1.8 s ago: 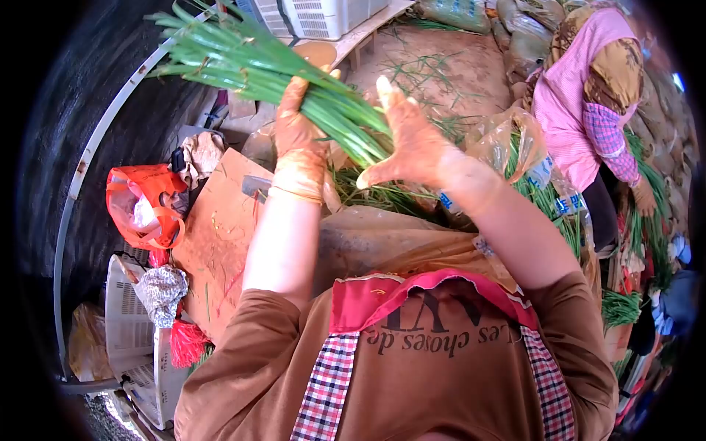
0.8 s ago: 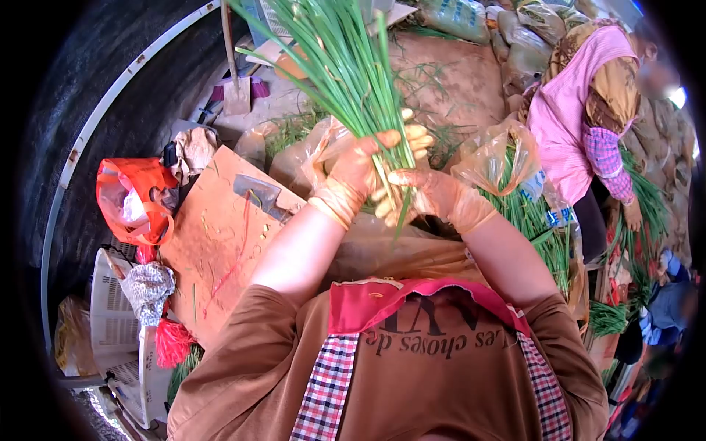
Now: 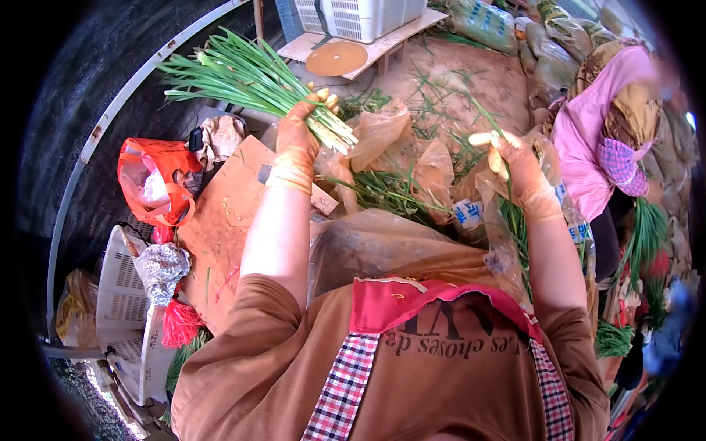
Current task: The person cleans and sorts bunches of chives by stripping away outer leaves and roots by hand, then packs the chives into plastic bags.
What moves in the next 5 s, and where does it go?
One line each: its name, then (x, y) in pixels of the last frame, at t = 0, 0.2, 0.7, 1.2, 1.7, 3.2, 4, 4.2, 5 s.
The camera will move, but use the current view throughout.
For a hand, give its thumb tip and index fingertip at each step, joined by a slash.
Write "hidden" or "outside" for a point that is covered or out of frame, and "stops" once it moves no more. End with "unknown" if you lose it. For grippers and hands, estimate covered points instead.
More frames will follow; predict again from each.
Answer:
bunch of green chives: (265, 88) (291, 74) (389, 79) (412, 101) (414, 121) (428, 120) (385, 123) (389, 116) (391, 126)
left hand: (313, 99)/(312, 87) (354, 106)/(348, 89) (425, 160)/(435, 127) (426, 186)/(436, 170) (434, 184)/(436, 161) (426, 198)/(436, 184) (391, 187)/(396, 176) (402, 183)/(410, 171) (408, 187)/(409, 173)
right hand: (482, 147)/(468, 152) (433, 156)/(455, 134) (393, 174)/(398, 153) (422, 153)/(421, 136) (447, 154)/(448, 135) (477, 146)/(470, 128) (426, 120)/(416, 110) (427, 124)/(424, 101) (462, 120)/(460, 109)

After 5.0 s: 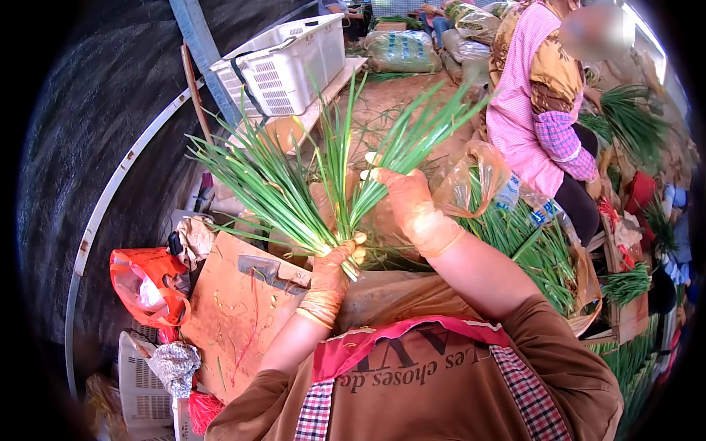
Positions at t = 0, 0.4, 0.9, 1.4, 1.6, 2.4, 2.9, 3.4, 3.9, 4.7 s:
bunch of green chives: (320, 198) (310, 197) (287, 199) (297, 190) (305, 189) (306, 195) (255, 205) (239, 209) (250, 162) (219, 116)
left hand: (352, 244)/(350, 231) (352, 247)/(349, 238) (343, 244)/(330, 232) (356, 236)/(342, 221) (359, 232)/(342, 213) (350, 225)/(345, 215) (311, 223)/(312, 218) (273, 220)/(274, 213) (310, 173)/(311, 165) (241, 122)/(253, 118)
right hand: (376, 171)/(373, 161) (384, 180)/(385, 175) (384, 188)/(377, 178) (337, 218)/(335, 204) (352, 199)/(350, 195) (349, 214)/(343, 207) (390, 188)/(376, 183) (401, 180)/(402, 171) (380, 202)/(386, 175) (368, 224)/(362, 200)

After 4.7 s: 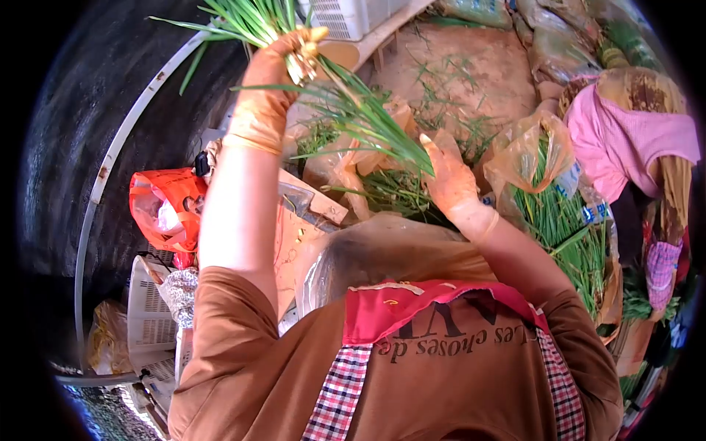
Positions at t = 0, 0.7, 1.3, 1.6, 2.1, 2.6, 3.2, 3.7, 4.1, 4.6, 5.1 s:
bunch of green chives: (265, 22) outside outside outside outside (319, 119) (386, 146) (356, 133) (343, 148) (341, 149) (314, 142)
left hand: (294, 30)/(310, 29) outside outside outside/(315, 2) outside (408, 179)/(402, 164) (446, 217)/(446, 197) (437, 204)/(430, 181) (412, 180)/(414, 171) (411, 184)/(413, 175) (394, 181)/(364, 159)
right hand: (428, 173)/(426, 144) (439, 189)/(432, 191) (458, 144)/(445, 129) (446, 153)/(433, 141) (396, 145)/(383, 135) (456, 138)/(429, 127) (435, 195)/(446, 132) (459, 150)/(461, 154) (469, 231)/(465, 216) (443, 286)/(435, 270) (430, 187)/(434, 146)

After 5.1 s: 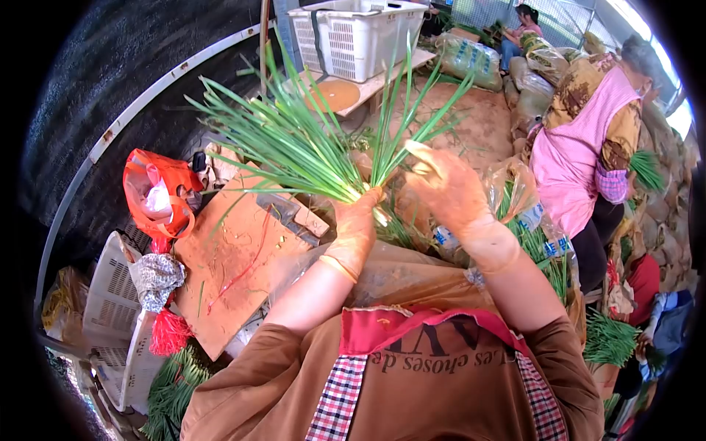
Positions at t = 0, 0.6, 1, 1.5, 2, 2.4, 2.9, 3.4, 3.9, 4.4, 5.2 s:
bunch of green chives: (320, 149) (332, 141) (328, 140) (345, 154) (349, 153) (344, 137) (378, 135) (420, 140) (427, 142) (399, 122) (380, 127)
left hand: (379, 190)/(357, 171) (385, 180)/(373, 170) (384, 179)/(380, 174) (378, 181)/(385, 180) (386, 183)/(401, 172) (386, 190)/(390, 177) (409, 218)/(407, 197) (425, 235)/(412, 186) (438, 232)/(436, 203) (414, 211)/(397, 177) (386, 194)/(380, 180)
right hand: (411, 177)/(416, 151) (384, 169)/(389, 165) (363, 211)/(367, 206) (404, 220)/(395, 212) (440, 187)/(431, 185) (467, 171)/(460, 172) (395, 191)/(377, 178) (407, 179)/(407, 157) (439, 170)/(427, 153) (436, 164)/(449, 140) (438, 156)/(430, 152)

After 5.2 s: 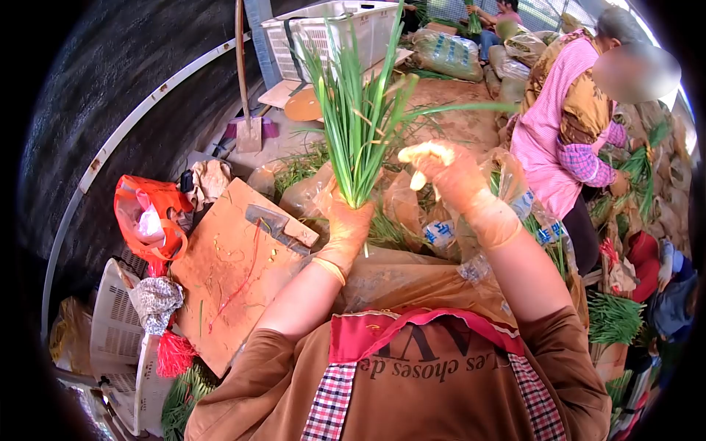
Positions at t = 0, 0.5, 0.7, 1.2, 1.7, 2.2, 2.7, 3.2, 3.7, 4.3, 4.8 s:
bunch of green chives: (356, 132) (357, 135) (351, 140) (362, 143) (391, 139) (376, 144) (312, 154) (279, 140) (291, 126) (321, 97) (384, 118)
left hand: (370, 199)/(362, 185) (369, 200)/(363, 185) (375, 196)/(363, 180) (374, 181)/(380, 173) (424, 207)/(405, 170) (372, 188)/(389, 183) (343, 174)/(352, 172) (318, 172)/(321, 168) (330, 169)/(328, 159) (338, 163)/(330, 145) (413, 216)/(385, 176)
right hand: (414, 158)/(407, 154) (369, 163)/(373, 164) (376, 189)/(376, 181) (384, 221)/(388, 229) (396, 210)/(422, 187) (383, 199)/(397, 197) (397, 200)/(411, 199) (360, 186)/(361, 178) (388, 174)/(387, 182) (382, 122)/(373, 139) (368, 166)/(367, 161)

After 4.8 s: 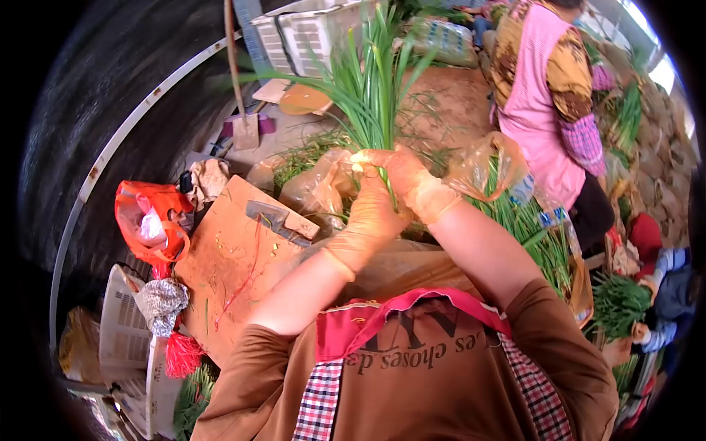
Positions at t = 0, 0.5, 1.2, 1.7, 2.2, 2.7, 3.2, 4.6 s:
bunch of green chives: (375, 105) (397, 198) (408, 186) (379, 167) (331, 146) (277, 191) (287, 191) (307, 188)
left hand: (409, 202)/(379, 163) (393, 250)/(398, 243) (403, 262)/(407, 258) (398, 271)/(404, 267) (349, 267)/(359, 261) (304, 280)/(312, 274) (309, 278)/(314, 268) (318, 280)/(320, 273)
right hand: (361, 153)/(361, 149) (395, 262)/(379, 241) (406, 248)/(378, 229) (412, 227)/(393, 201) (418, 111)/(406, 109) (373, 187)/(368, 183) (424, 149)/(433, 153) (392, 204)/(401, 194)

